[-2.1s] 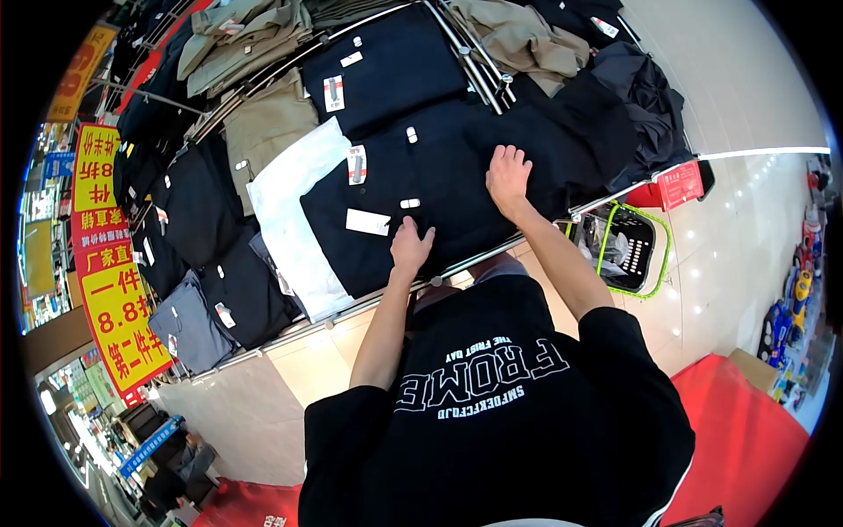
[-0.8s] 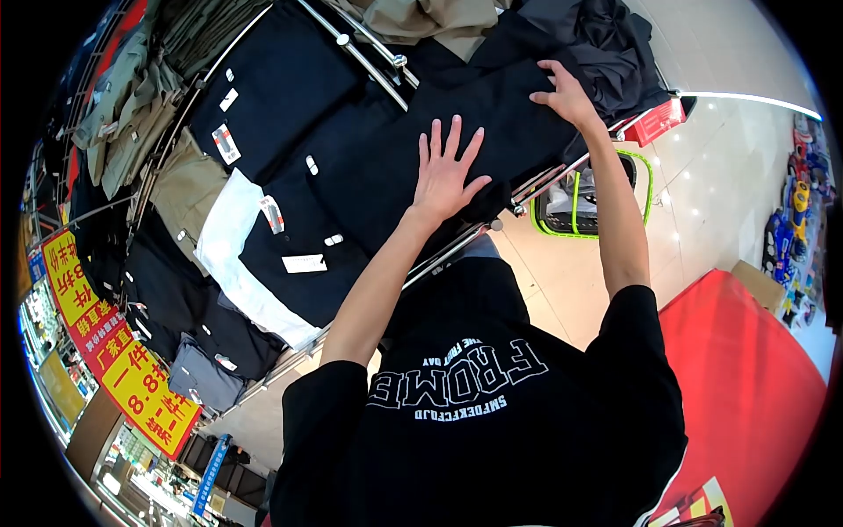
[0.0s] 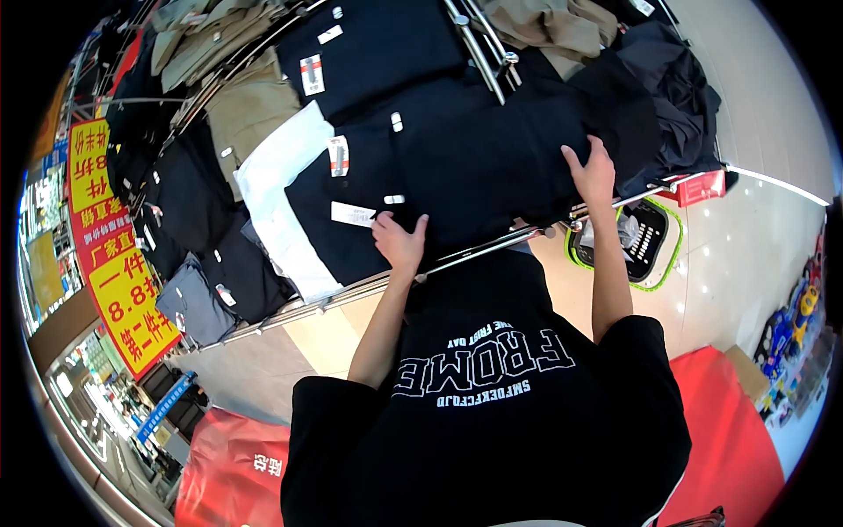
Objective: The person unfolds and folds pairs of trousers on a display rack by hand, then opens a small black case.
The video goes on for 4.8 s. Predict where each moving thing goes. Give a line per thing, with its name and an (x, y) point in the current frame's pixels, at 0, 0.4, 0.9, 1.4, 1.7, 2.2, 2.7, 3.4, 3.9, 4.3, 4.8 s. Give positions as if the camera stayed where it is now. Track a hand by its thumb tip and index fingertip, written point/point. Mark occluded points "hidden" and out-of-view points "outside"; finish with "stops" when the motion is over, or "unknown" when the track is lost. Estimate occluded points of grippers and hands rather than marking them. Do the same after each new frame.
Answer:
black trousers with white tags: (441, 174) (435, 182) (443, 177) (443, 179) (418, 188) (394, 183) (392, 191) (391, 192) (391, 194) (399, 188) (393, 201)
left hand: (423, 217)/(390, 214) (405, 214)/(391, 208) (438, 194)/(429, 190) (454, 212)/(437, 208) (437, 224)/(429, 233) (396, 242)/(389, 261) (433, 260)/(423, 260) (445, 248)/(434, 252) (334, 240)/(323, 246) (323, 201)/(316, 198) (342, 239)/(338, 226)

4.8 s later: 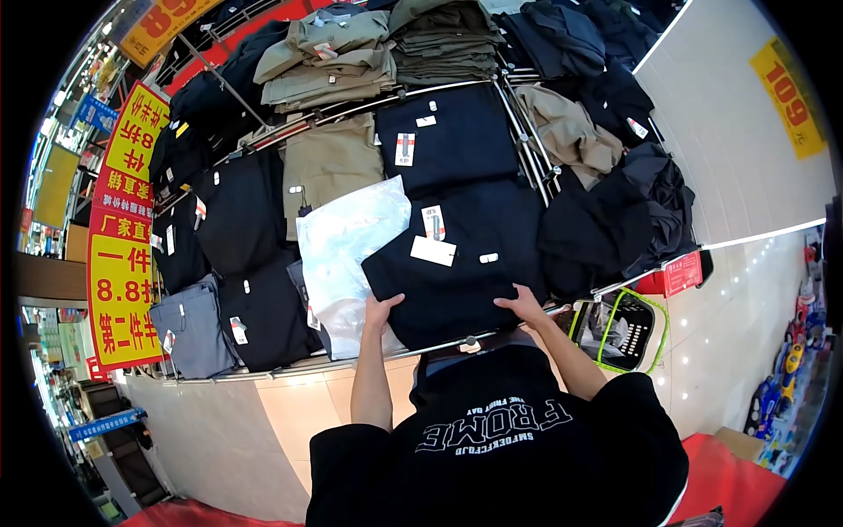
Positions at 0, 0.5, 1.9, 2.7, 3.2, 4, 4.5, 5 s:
black trousers with white tags: (454, 270) (474, 222) (459, 136) (450, 137) stops
khaki trousers: (570, 132) (570, 132) (570, 132) (570, 132) (570, 132) (574, 130) (652, 179) (590, 215)
left hand: (403, 295)/(396, 285) (433, 259)/(421, 245) (457, 161)/(443, 143) (488, 286)/(487, 279) (519, 255)/(516, 252) (586, 150)/(582, 142) (700, 262)/(689, 260) (547, 282)/(561, 266)
right hand: (494, 301)/(501, 287) (529, 145)/(520, 135) (500, 160)/(504, 143) (755, 395)/(769, 386) (693, 223)/(699, 210) (600, 229)/(611, 212) (659, 162)/(650, 146) (650, 369)/(623, 359)

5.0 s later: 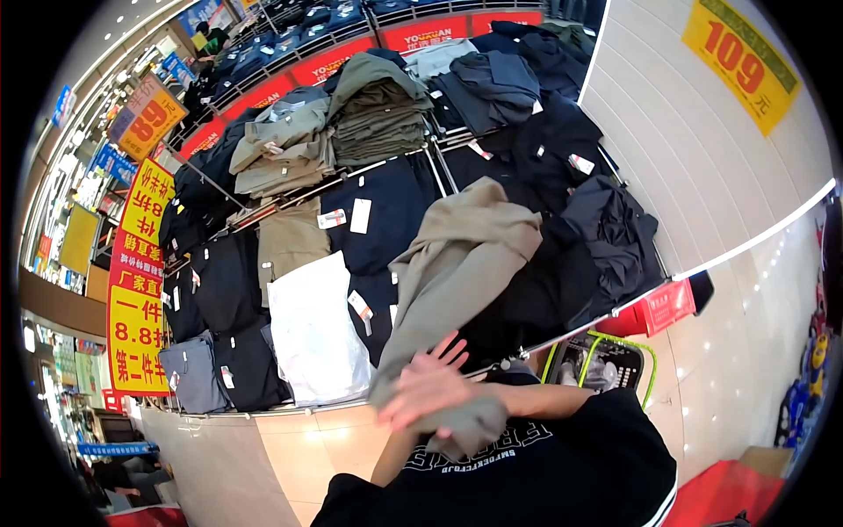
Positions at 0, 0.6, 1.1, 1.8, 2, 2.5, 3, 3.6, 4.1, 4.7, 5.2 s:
khaki trousers: (454, 283) (370, 355) (408, 382) (406, 406) (352, 362) (352, 378) (381, 375) (360, 373) (348, 371) (358, 381) (395, 427)
left hand: (419, 347)/(441, 332) (331, 385)/(342, 363) (405, 444)/(418, 411) (380, 404)/(370, 384) (288, 370)/(283, 352) (307, 363)/(307, 345) (363, 381)/(364, 363) (315, 369)/(314, 357) (290, 373)/(287, 364) (305, 394)/(299, 386) (367, 416)/(366, 411)
right hand: (432, 442)/(401, 425) (423, 392)/(411, 385) (402, 340)/(373, 333) (392, 448)/(366, 397) (457, 344)/(448, 293) (419, 361)/(421, 334) (398, 386)/(392, 364) (389, 422)/(373, 393) (382, 425)/(384, 401) (421, 369)/(418, 364) (450, 514)/(463, 463)

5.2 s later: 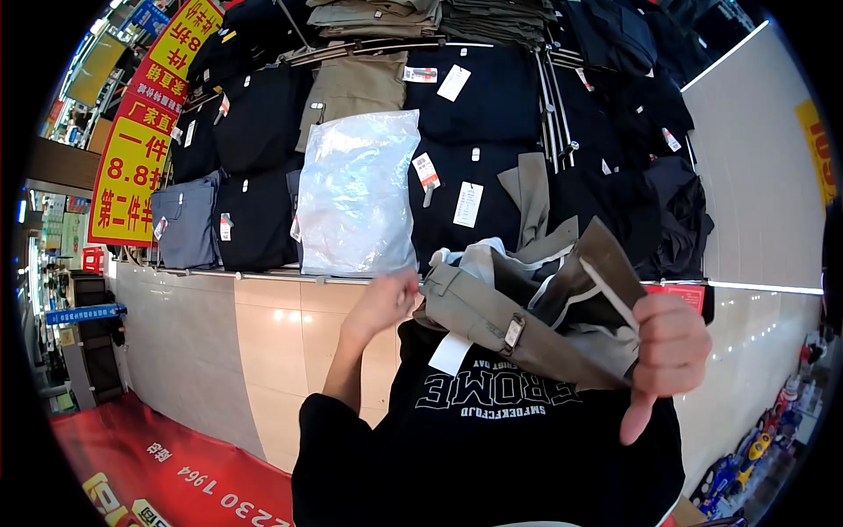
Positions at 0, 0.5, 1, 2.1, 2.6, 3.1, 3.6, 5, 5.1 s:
khaki trousers: (533, 310) (525, 315) (522, 279) (508, 288) (476, 261) (460, 299) (517, 352) (369, 234) (382, 211)
left hand: (414, 299)/(415, 292) (447, 279)/(443, 273) (405, 266)/(411, 265) (392, 235)/(387, 232) (266, 198)/(266, 184) (226, 224)/(231, 227) (506, 273)/(513, 257) (127, 219)/(137, 220) (127, 217)/(135, 212)
right hand: (617, 437)/(649, 363) (594, 470)/(629, 406) (585, 402)/(636, 352) (580, 370)/(623, 364) (609, 335)/(647, 342) (611, 447)/(623, 379) (620, 391)/(580, 324) (521, 140)/(518, 134) (557, 115)/(557, 101)

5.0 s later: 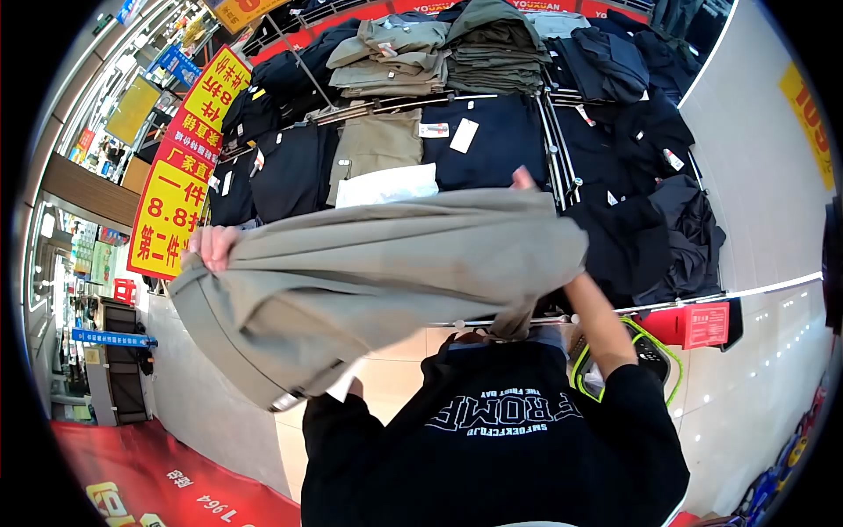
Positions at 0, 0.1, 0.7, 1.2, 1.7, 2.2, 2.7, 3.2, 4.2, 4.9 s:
khaki trousers: (389, 270) (399, 251) (477, 256) (442, 253) (451, 271) (474, 289) (474, 283) (475, 272) (460, 265) (373, 160)
left hand: (183, 247)/(194, 248) (181, 247)/(189, 243) (335, 268)/(330, 273) (291, 293)/(297, 296) (326, 312)/(326, 317) (330, 334)/(336, 336) (309, 307)/(315, 307) (339, 229)/(338, 230) (365, 235)/(367, 229) (214, 205)/(210, 207)
right hand: (519, 182)/(518, 178) (548, 155)/(549, 142) (634, 238)/(623, 240) (649, 232)/(625, 233) (622, 213)/(624, 216) (670, 268)/(663, 271) (553, 292)/(557, 275) (581, 265)/(586, 268) (548, 281)/(552, 263) (600, 161)/(597, 145)

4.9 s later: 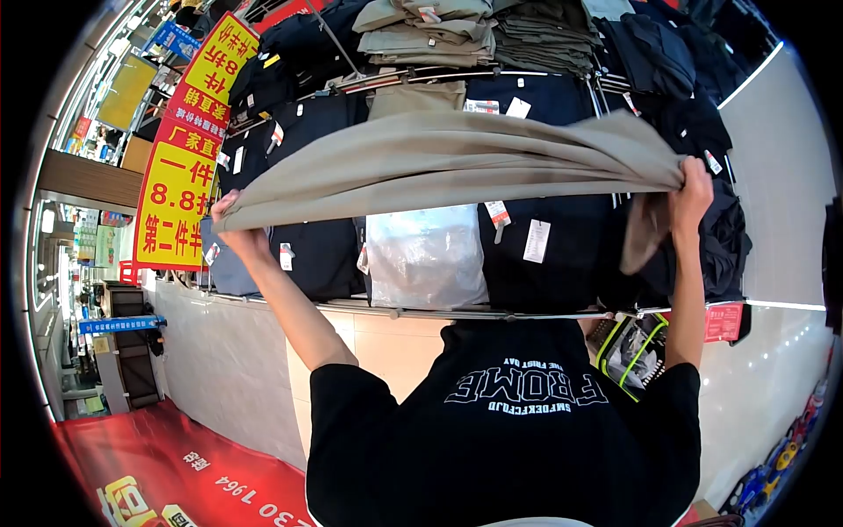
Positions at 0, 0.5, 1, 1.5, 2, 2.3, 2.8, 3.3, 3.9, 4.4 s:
khaki trousers: (461, 161) (485, 206) (496, 207) (464, 218) (463, 227) (499, 222) (514, 221) (510, 210) (535, 216) (542, 217)
left hand: (237, 203)/(233, 205) (357, 276)/(357, 274) (472, 240)/(470, 234) (470, 245)/(485, 240) (474, 249)/(488, 238) (443, 252)/(457, 240) (421, 258)/(438, 246) (590, 272)/(599, 234) (455, 251)/(452, 258) (443, 238)/(448, 244)
right hand: (677, 183)/(681, 169) (596, 252)/(606, 246) (590, 189)/(591, 184) (503, 292)/(509, 279) (514, 221)/(515, 218) (675, 194)/(677, 194) (676, 265)/(686, 274) (568, 246)/(578, 222) (689, 273)/(694, 279) (635, 258)/(638, 252)

